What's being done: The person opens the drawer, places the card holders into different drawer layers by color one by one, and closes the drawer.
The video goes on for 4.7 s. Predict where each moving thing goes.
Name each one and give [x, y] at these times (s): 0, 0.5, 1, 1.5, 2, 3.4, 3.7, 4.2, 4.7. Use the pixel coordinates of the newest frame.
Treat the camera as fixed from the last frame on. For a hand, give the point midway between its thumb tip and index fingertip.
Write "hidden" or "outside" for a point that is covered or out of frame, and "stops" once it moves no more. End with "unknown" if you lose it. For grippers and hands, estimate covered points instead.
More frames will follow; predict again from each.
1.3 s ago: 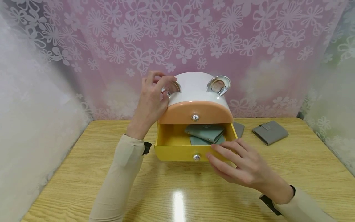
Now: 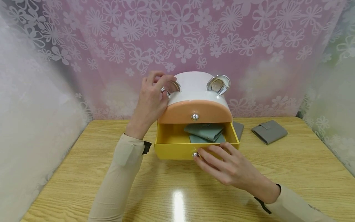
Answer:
yellow drawer: [196, 145] [196, 144] [196, 143] [196, 141] [196, 140] [195, 136] [196, 135] stops
right hand: [203, 159] [202, 156] [202, 153] [202, 152] [202, 150] [201, 143] [201, 142] [201, 139] [201, 138]

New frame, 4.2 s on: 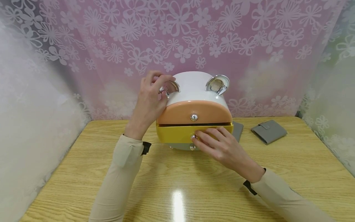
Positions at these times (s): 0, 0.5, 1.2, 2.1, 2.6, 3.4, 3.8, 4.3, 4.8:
right hand: [200, 140] [200, 138] [199, 137] [199, 136] [199, 136] [200, 149] [198, 153] [196, 152] [194, 151]

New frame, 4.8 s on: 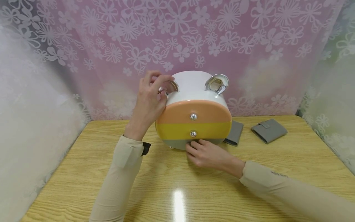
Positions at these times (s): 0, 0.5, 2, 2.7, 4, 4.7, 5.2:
green drawer: [193, 144] [193, 144] [193, 146] [194, 149] [194, 153] stops
right hand: [194, 151] [194, 151] [195, 153] [195, 158] [195, 169] [195, 173] [193, 175]

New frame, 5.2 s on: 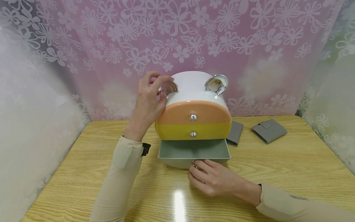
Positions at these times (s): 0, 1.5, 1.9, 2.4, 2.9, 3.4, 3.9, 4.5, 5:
right hand: [193, 175] [215, 152] [221, 146] [231, 137] [239, 134] [247, 128] [251, 126] [255, 124] [257, 124]

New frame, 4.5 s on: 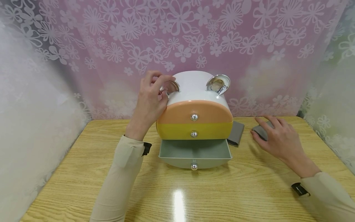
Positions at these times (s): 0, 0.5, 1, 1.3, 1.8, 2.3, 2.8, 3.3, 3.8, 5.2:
gray card holder with strap: [270, 131] [270, 131] [270, 131] [269, 131] [271, 132] [272, 134] [273, 133] [276, 133] stops
right hand: [257, 125] [259, 125] [262, 130] [263, 131] [263, 136] [265, 138] [267, 136] [273, 135] [275, 134] [278, 134]

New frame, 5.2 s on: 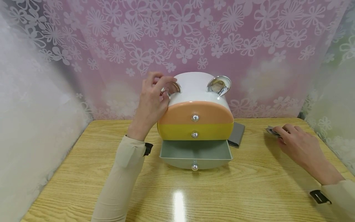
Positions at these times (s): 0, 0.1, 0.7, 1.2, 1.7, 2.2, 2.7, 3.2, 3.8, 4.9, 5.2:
gray card holder with strap: [278, 133] [277, 133] [274, 134] [270, 135] [267, 136] [262, 139] [257, 144] [249, 148] [236, 151] [214, 152] [213, 151]
right hand: [279, 135] [278, 135] [279, 136] [278, 139] [277, 142] [276, 147] [274, 155] [267, 159] [253, 164] [228, 159] [223, 155]

